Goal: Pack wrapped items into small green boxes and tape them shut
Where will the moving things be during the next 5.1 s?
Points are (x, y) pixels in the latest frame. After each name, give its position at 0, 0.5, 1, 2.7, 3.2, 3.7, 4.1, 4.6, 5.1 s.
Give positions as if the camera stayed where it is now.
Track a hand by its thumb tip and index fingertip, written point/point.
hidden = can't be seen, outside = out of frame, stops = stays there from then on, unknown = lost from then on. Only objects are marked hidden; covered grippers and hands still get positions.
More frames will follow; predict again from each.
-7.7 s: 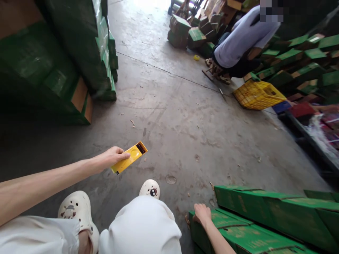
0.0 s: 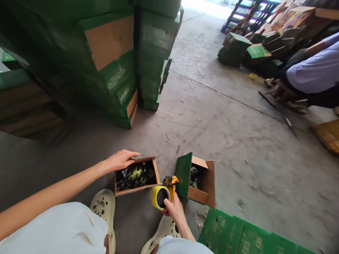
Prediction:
yellow tape dispenser: (164, 193) (162, 200) stops
plastic-wrapped green items: (136, 176) (135, 178) (131, 173) (147, 179) (142, 177) (137, 183) (136, 182) (138, 179) (142, 179)
left hand: (137, 160)/(141, 157) (118, 177)/(114, 162) (119, 174)/(121, 158) (143, 178)/(149, 170) (143, 181)/(148, 167) (142, 170)/(144, 172) (130, 181)/(133, 177) (132, 182)/(137, 169) (137, 174)/(142, 169)
right hand: (166, 199)/(165, 194) (161, 189)/(157, 185) (141, 174)/(137, 160) unknown

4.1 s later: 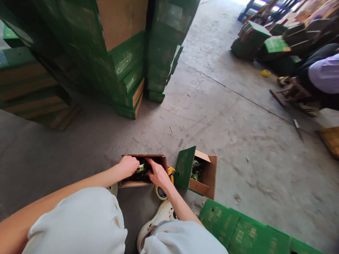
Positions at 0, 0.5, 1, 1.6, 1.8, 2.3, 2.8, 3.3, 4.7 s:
left hand: (135, 169)/(137, 166) (136, 171)/(141, 159) (142, 164)/(146, 159) (140, 165)/(145, 161) (124, 159)/(124, 151) (135, 160)/(133, 150) (133, 158)/(132, 150) (137, 180)/(141, 156) (142, 178)/(148, 157)
right hand: (150, 170)/(146, 158) (152, 162)/(149, 161) unknown

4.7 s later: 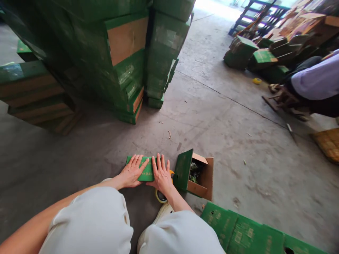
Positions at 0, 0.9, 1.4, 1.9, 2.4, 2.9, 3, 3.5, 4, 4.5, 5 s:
yellow tape dispenser: (162, 194) (162, 194) (165, 186) (164, 199) (144, 153) (138, 157) (136, 158) (139, 160) (137, 156) (135, 157) (133, 157)
small green cardboard box: (147, 169) (144, 169) (145, 168) (143, 169) (143, 165) (141, 165) (140, 165) (140, 165) (137, 164) stops
left hand: (141, 180)/(147, 159) (140, 180)/(147, 165) (140, 180)/(147, 165) (139, 179)/(147, 166) (140, 172)/(148, 163) (140, 169)/(147, 163) (140, 169)/(147, 163) (140, 167)/(147, 162) (129, 167)/(136, 162) (133, 149)/(134, 151) (127, 145)/(126, 147)
right hand: (146, 180)/(152, 157) (163, 186)/(164, 183) (166, 190)/(171, 189) (166, 201)/(168, 189) (157, 162)/(155, 151) (144, 161)/(151, 165) (145, 161)/(149, 164) (146, 154)/(152, 162) (146, 155)/(150, 161) (144, 155)/(150, 162) (141, 158)/(147, 164)

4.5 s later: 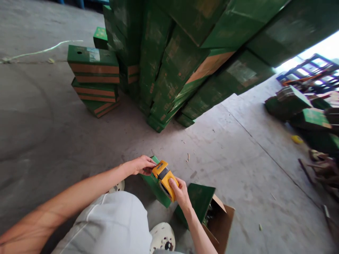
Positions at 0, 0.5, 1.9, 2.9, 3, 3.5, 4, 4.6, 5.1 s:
yellow tape dispenser: (166, 180) (164, 181) (167, 186) (167, 186) (168, 186) (173, 195) (171, 196) (173, 198) (177, 205)
small green cardboard box: (157, 184) (157, 184) (155, 181) (159, 186) (159, 185) (160, 184) (159, 184) (152, 176) (148, 175)
left hand: (160, 166)/(156, 166) (152, 157)/(149, 157) (145, 160)/(145, 155) (146, 189)/(162, 164) (147, 187)/(162, 164) (147, 185)/(160, 165) (151, 189)/(165, 172) (145, 180)/(158, 165) (146, 187)/(164, 171)
right hand: (169, 178)/(168, 185) (165, 179)/(166, 187) (168, 183)/(172, 195) (167, 183)/(169, 192) (168, 184)/(169, 192) (172, 192)/(177, 203) (169, 192)/(175, 204) (171, 194)/(177, 206) (174, 197)/(180, 209)

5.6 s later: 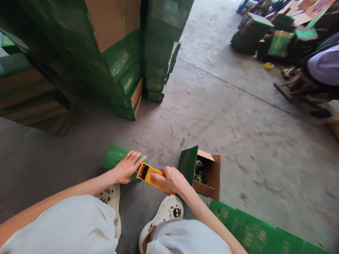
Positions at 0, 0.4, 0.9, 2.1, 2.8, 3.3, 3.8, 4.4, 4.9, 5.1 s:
yellow tape dispenser: (155, 178) (170, 186) (162, 177) (151, 168) (155, 180) (148, 178) (144, 173) (141, 170) (137, 165) (135, 163)
small green cardboard box: (125, 164) (125, 164) (125, 163) (129, 155) (126, 156) (126, 157) (129, 154) (123, 150) (121, 148) (118, 144)
left hand: (130, 177)/(145, 157) (130, 177)/(145, 157) (131, 177)/(145, 157) (134, 149)/(136, 154) (117, 136)/(116, 138) (121, 142)/(120, 144) (126, 171)/(123, 148) (118, 155)/(115, 136) (113, 149)/(112, 134) (108, 144)/(104, 131)
right hand: (152, 175)/(163, 182) (171, 185)/(182, 194) (159, 174)/(164, 174) (153, 167)/(158, 175) (155, 179)/(161, 188) (148, 176)/(153, 184) (145, 171)/(148, 180) (142, 170)/(146, 178) unknown

